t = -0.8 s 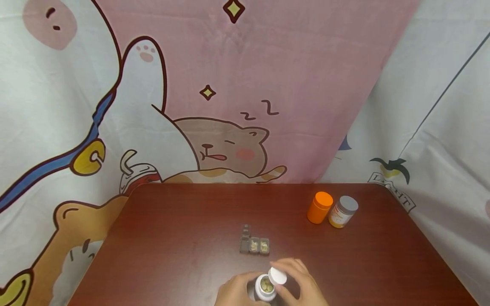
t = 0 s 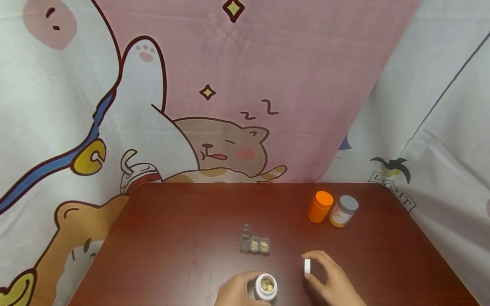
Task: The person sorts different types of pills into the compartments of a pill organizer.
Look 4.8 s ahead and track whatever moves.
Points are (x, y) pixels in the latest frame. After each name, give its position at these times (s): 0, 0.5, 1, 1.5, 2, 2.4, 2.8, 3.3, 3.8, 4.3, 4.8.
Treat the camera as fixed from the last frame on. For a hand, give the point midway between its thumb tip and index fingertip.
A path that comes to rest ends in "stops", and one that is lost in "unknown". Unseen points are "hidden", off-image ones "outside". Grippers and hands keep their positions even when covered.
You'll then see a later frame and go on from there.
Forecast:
white pill bottle with dark label: (266, 290) (265, 289) (266, 289) (266, 289) (265, 289) (266, 290) (266, 290) (265, 289) (268, 286) (273, 267) (273, 243)
white bottle cap: (307, 267) (323, 273) (329, 277) (330, 277) (330, 278) (330, 278) (330, 278) (330, 278) (330, 278) (330, 278) hidden
left hand: (269, 295) (268, 294) (268, 294) (268, 295) (268, 295) (255, 287) (233, 247) (240, 241) (242, 244) stops
right hand: (304, 271) (321, 277) (327, 282) (329, 286) (319, 283) (284, 293) (271, 292) (265, 291) (267, 291) (272, 271) (270, 248)

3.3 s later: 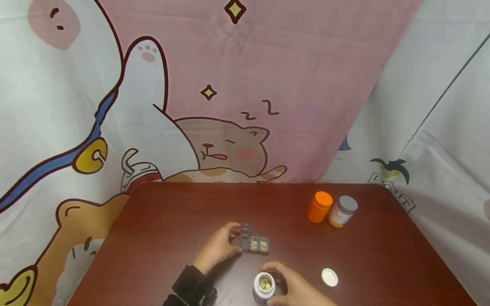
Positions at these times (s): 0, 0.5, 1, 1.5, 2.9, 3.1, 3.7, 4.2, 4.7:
white pill bottle with dark label: (264, 288) (267, 285) (273, 266) (273, 242) (257, 238) stops
right hand: (264, 290) (266, 289) (271, 270) (269, 247) (253, 240) stops

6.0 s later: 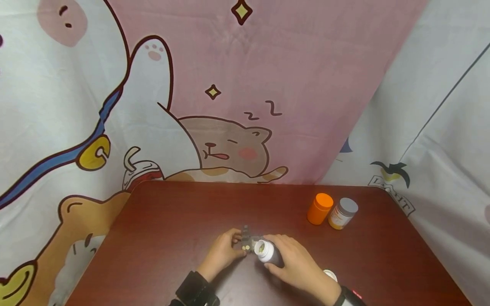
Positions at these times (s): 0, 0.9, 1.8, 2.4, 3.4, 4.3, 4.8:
white pill bottle with dark label: (269, 252) (270, 277) stops
white bottle cap: (330, 276) (330, 276) (330, 276) (330, 276) (323, 275) (285, 256) (271, 269)
left hand: (243, 245) (243, 245) (233, 255) (261, 280) (273, 284) stops
right hand: (264, 255) (266, 282) (274, 281) (319, 282) (315, 279) (282, 264) (270, 274)

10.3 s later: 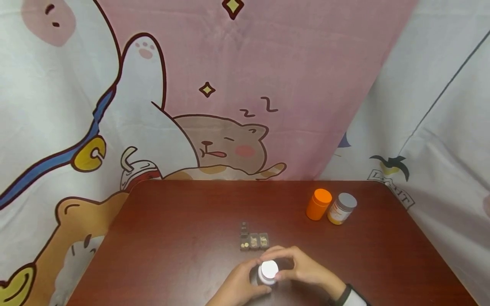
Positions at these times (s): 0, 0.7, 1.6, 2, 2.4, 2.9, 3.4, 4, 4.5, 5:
white pill bottle with dark label: (267, 276) (267, 277) (269, 277) (269, 277) (269, 277) (268, 277) (267, 276) (267, 278) (268, 277) (295, 232)
white bottle cap: (269, 269) (269, 269) (271, 269) (271, 270) (270, 269) (270, 269) (268, 269) (269, 270) (272, 270) (298, 222)
left hand: (268, 278) (271, 277) (272, 278) (272, 278) (271, 278) (272, 278) (269, 278) (270, 279) (267, 279) (257, 271)
right hand: (267, 271) (265, 276) (267, 275) (267, 274) (267, 271) (266, 275) (265, 274) (267, 277) (268, 275) (294, 226)

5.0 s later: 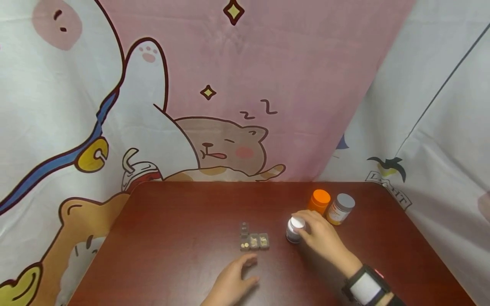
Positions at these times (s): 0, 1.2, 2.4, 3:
white pill bottle with dark label: (295, 231) hidden (294, 212) (294, 212)
white bottle cap: (297, 222) (297, 202) stops
translucent gray pill organizer: (255, 242) (255, 242) (245, 241) (247, 238)
left hand: (257, 270) (240, 248) (240, 241) (240, 242)
right hand: (294, 225) (277, 210) (245, 253) (245, 253)

